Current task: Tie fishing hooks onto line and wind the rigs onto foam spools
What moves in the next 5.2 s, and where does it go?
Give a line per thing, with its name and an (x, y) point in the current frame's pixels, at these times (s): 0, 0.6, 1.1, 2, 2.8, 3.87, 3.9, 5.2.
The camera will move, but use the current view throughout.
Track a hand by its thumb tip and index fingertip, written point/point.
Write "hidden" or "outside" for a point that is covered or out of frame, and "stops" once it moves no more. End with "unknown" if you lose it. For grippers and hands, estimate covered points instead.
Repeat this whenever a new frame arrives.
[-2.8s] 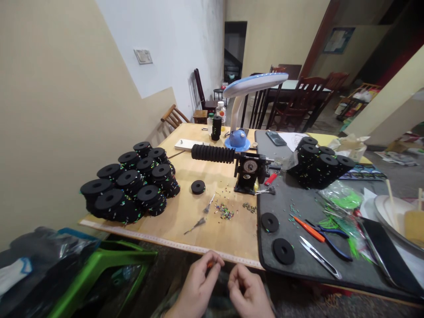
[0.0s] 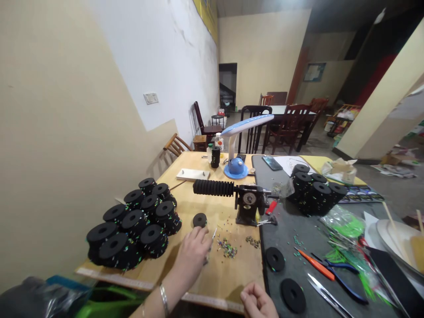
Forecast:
bundle of grey line stoppers with white stem: (213, 236) (220, 256) (228, 280) (233, 312) (225, 317) outside outside outside
left hand: (202, 246)/(211, 245) (209, 239)/(215, 244) (236, 290)/(229, 286) outside (236, 316)/outside outside outside outside

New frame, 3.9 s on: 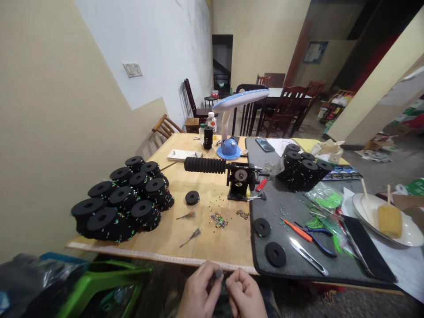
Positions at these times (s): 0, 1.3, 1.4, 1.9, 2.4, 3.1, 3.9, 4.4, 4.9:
bundle of grey line stoppers with white stem: (218, 275) (219, 278) (219, 276) (215, 268) (203, 254) (209, 267) (207, 268) (201, 249) (195, 234)
left hand: (222, 275)/(222, 284) (225, 282)/(225, 289) (225, 281)/(224, 290) (223, 271)/(226, 275) (210, 253)/(213, 257) (225, 266)/(221, 273) (217, 268)/(215, 279) (190, 227)/(194, 230) (196, 220)/(195, 217)
right hand: (226, 275)/(230, 288) (234, 268)/(235, 282) (233, 270)/(234, 282) (224, 280)/(230, 286) (232, 284)/(239, 290) (230, 278)/(234, 291) (213, 274)/(219, 281) (233, 262)/(236, 270) (234, 262)/(233, 269)

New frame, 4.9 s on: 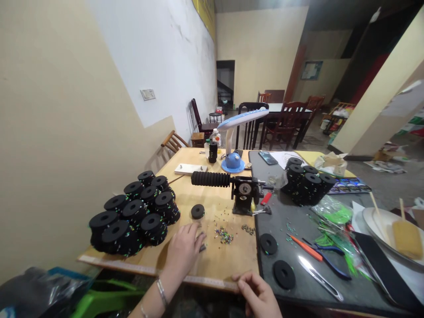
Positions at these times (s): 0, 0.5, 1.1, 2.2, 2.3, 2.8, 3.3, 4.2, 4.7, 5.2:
bundle of grey line stoppers with white stem: (201, 251) (196, 237) stops
left hand: (201, 234)/(201, 231) (205, 260)/(209, 263) (219, 236)/(224, 239) (216, 262)/(222, 269) (216, 263)/(222, 270) (229, 276)/(227, 279) (227, 277)/(223, 276) (227, 276)/(223, 275) (227, 280)/(227, 278) (227, 284)/(229, 283)
right hand: (240, 280)/(239, 289) (242, 278)/(242, 288) (248, 283)/(249, 292) (247, 281)/(247, 293) (245, 282)/(244, 293) (233, 286)/(230, 299) (231, 289)/(229, 301) (230, 289)/(227, 302) (230, 286)/(229, 298) (232, 279)/(229, 288)

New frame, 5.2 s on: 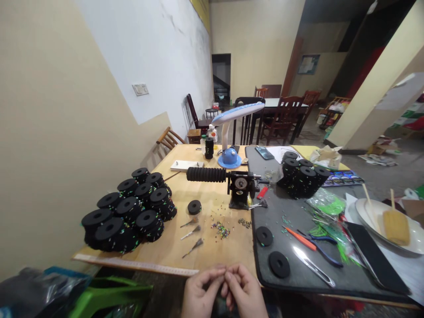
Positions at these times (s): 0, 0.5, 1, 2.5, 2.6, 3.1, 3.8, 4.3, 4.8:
bundle of grey line stoppers with white stem: (193, 231) (193, 231) (193, 231) (193, 231) (193, 231) (193, 231) (206, 247) (214, 273) (216, 274)
left hand: (223, 276)/(226, 274) (225, 269)/(224, 276) (214, 249)/(210, 263) (215, 273)/(216, 285) (210, 267)/(211, 278) (192, 243)/(198, 239) (208, 250)/(209, 245) (221, 268)/(217, 275) (223, 275)/(217, 281)
right hand: (228, 271)/(225, 280) (224, 271)/(228, 286) (237, 272)/(237, 281) (218, 281)/(221, 294) (221, 277)/(227, 290) (235, 266)/(236, 276) (231, 263)/(232, 273) (224, 268)/(225, 280) (221, 269)/(223, 280)

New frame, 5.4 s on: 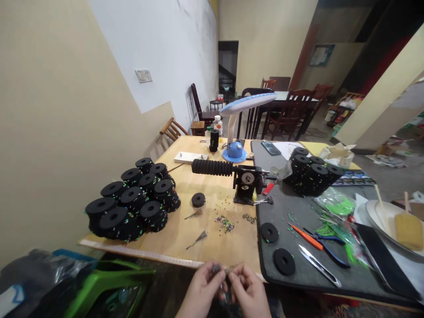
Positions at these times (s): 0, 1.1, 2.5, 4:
bundle of grey line stoppers with white stem: (218, 273) (222, 283) (220, 280) (221, 286)
left hand: (228, 270)/(224, 275) (229, 276)/(223, 281) (230, 278)/(224, 283) (234, 290)/(229, 291)
right hand: (230, 271)/(230, 282) (230, 274)/(231, 285) (231, 278)/(232, 290) (237, 272)/(237, 283)

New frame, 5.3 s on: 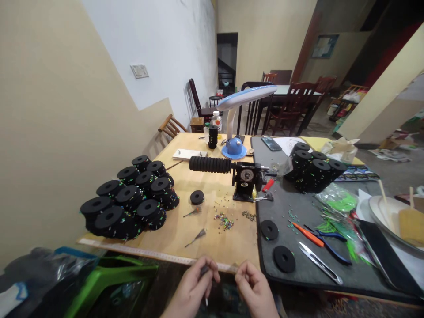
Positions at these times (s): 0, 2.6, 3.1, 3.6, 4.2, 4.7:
bundle of grey line stoppers with white stem: (205, 278) hidden (187, 232) stops
bundle of orange-brown line stoppers: (194, 211) (203, 207) (222, 257) (226, 268) (225, 267) (216, 265)
left hand: (215, 270)/(217, 272) (198, 212)/(203, 216) (231, 265)/(220, 264) (238, 277)/(222, 276) (236, 273)/(230, 274) (232, 269)/(225, 270)

